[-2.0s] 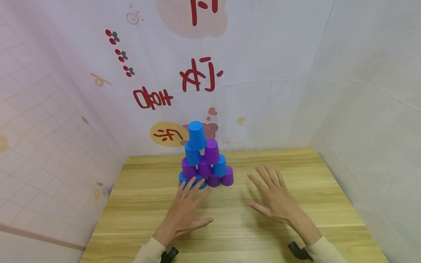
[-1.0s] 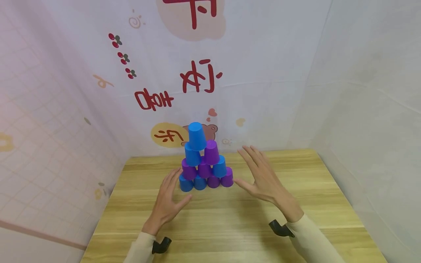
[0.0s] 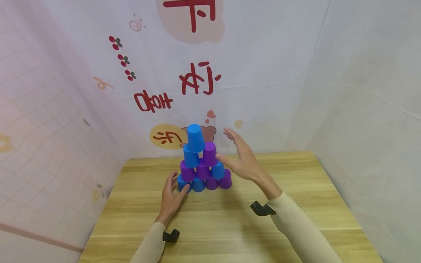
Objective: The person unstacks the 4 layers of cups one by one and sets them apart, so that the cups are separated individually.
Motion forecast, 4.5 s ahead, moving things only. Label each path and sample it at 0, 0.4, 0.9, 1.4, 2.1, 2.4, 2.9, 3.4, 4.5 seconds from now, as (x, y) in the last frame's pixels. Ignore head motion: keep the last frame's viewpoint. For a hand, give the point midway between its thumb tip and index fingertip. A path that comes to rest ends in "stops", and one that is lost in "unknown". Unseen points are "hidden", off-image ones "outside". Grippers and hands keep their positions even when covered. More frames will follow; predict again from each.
blue plastic cup: (195, 138) (195, 138) (195, 138) (195, 138) (194, 136) (195, 135) (208, 132) (230, 134) (251, 165)
right hand: (220, 142) (213, 137) (201, 132) (195, 131) (194, 132) (196, 130) (209, 127) (232, 129) (253, 163)

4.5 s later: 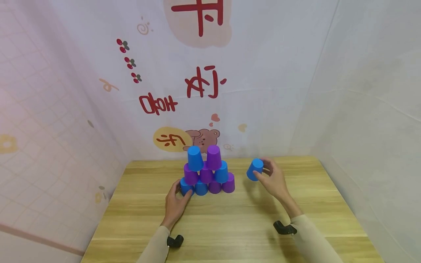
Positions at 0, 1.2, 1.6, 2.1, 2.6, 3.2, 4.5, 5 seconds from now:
blue plastic cup: (255, 169) (256, 181) stops
right hand: (257, 167) (259, 179) (258, 180) (257, 178) (259, 176) (253, 163) (213, 154) (212, 155)

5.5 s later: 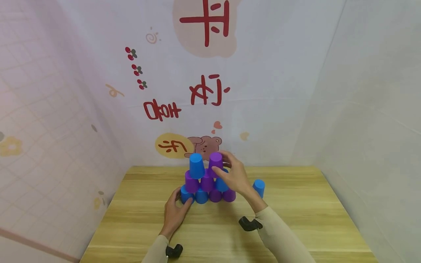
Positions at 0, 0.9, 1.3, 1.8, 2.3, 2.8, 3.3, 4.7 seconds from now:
purple plastic cup: (215, 164) (236, 164) (253, 165) (270, 166) (276, 171) (276, 179) (274, 185) (273, 189)
right hand: (215, 161) (236, 161) (254, 163) (273, 164) (279, 169) (279, 177) (276, 184) (274, 187)

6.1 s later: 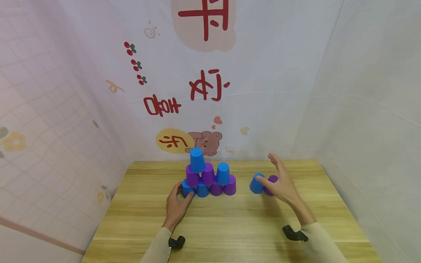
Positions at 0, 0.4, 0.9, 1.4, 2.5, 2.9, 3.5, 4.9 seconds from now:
blue plastic cup: (197, 160) (197, 160) (197, 160) (197, 160) (197, 160) (197, 159) (196, 160) (227, 156)
right hand: (264, 166) (246, 161) (229, 157) (215, 157) (197, 155) (195, 156) (195, 156) (230, 152)

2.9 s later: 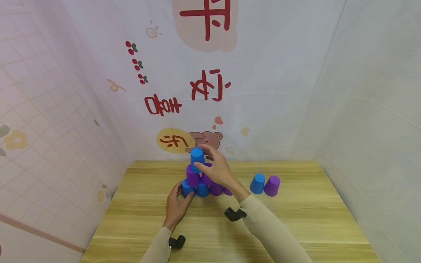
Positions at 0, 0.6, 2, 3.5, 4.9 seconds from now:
blue plastic cup: (197, 159) (197, 160) (228, 157) (284, 165) (289, 187)
right hand: (196, 156) (196, 156) (230, 153) (290, 162) (294, 183)

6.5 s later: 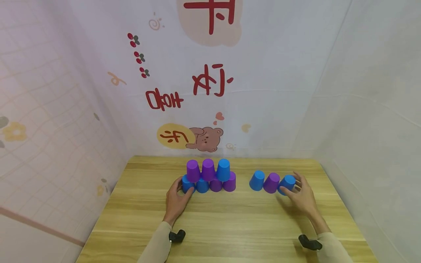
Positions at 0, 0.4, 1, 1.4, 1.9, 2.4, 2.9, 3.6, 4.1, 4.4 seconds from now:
right hand: (289, 180) (291, 177) (284, 167) (268, 165) (245, 165) (229, 166) (223, 167) stops

